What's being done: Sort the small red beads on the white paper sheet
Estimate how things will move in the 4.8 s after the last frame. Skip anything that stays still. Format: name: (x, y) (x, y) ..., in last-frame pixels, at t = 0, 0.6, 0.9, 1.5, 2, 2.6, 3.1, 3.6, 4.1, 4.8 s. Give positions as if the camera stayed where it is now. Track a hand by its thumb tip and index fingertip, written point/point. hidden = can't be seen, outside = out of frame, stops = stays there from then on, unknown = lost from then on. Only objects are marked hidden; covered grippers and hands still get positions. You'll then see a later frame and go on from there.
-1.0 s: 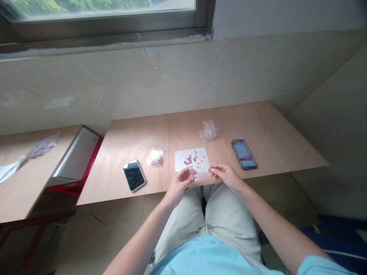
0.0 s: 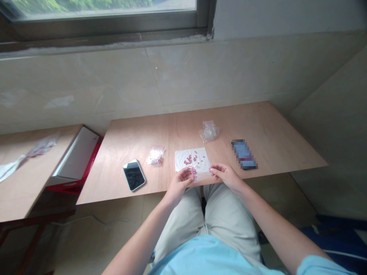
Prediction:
small clear plastic zip bag: (201, 174) (201, 174) (201, 175) (209, 176) (201, 187) (200, 187) (199, 183) stops
left hand: (195, 178)/(192, 169) (195, 178)/(192, 169) (195, 178)/(192, 169) (197, 178)/(197, 175) (203, 184)/(202, 193) (199, 184)/(203, 194) (202, 181)/(199, 185) (202, 182)/(200, 186) (202, 180)/(200, 183) (201, 180)/(201, 178)
right hand: (211, 170)/(210, 170) (212, 169)/(209, 170) (211, 170)/(209, 170) (210, 175)/(209, 177) (201, 189)/(201, 191) (202, 186)/(203, 185) (201, 184)/(204, 183) (200, 187)/(201, 184) (202, 183)/(199, 186) (203, 183)/(203, 187)

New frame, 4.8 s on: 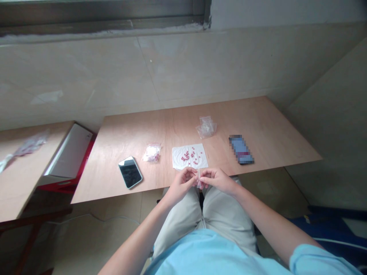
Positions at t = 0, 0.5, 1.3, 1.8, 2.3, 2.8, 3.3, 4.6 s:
small clear plastic zip bag: (199, 180) (200, 182) (199, 184) (200, 184) (198, 185) (198, 180) (197, 183) (181, 165)
left hand: (198, 177)/(198, 174) (200, 178)/(200, 181) (199, 180)/(197, 185) (201, 181)/(200, 188) (199, 184)/(197, 190) (198, 185)/(199, 181) (207, 190)/(205, 171) (186, 166)/(187, 162)
right hand: (200, 180)/(200, 183) (200, 180)/(201, 183) (199, 183)/(200, 187) (199, 180)/(202, 185) (199, 184)/(200, 189) (204, 179)/(206, 181) (201, 180)/(202, 180) (206, 166)/(205, 164)

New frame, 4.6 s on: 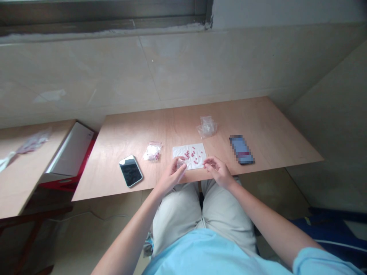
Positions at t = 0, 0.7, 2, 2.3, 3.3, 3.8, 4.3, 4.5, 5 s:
small clear plastic zip bag: (181, 164) (179, 156) (179, 156) (179, 156) (181, 157) (180, 156) stops
left hand: (186, 165)/(187, 161) (182, 158)/(180, 154) (180, 160)/(181, 152) (179, 160)/(180, 152) (180, 160)/(184, 152) (181, 160)/(185, 152) (178, 159)/(182, 151) (178, 159)/(182, 152) (177, 155)/(180, 151)
right hand: (206, 165)/(205, 163) (195, 150)/(193, 144) (181, 184)/(183, 182) (184, 181)/(182, 182) (197, 195)/(195, 193) unknown

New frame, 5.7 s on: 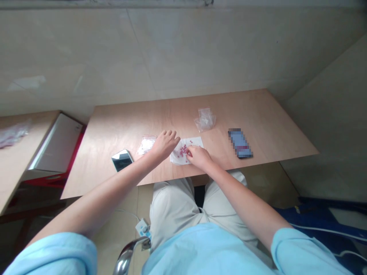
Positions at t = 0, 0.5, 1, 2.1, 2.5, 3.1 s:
left hand: (175, 142)/(177, 143) (171, 144)/(177, 135) (173, 147)/(178, 138) (177, 145)/(182, 136) (176, 144)/(183, 138) (181, 149)/(185, 145)
right hand: (188, 154)/(188, 154) (195, 162)/(191, 159) (191, 153)/(188, 153) (181, 142)/(178, 141) (178, 144)/(177, 145) (178, 151)/(181, 152)

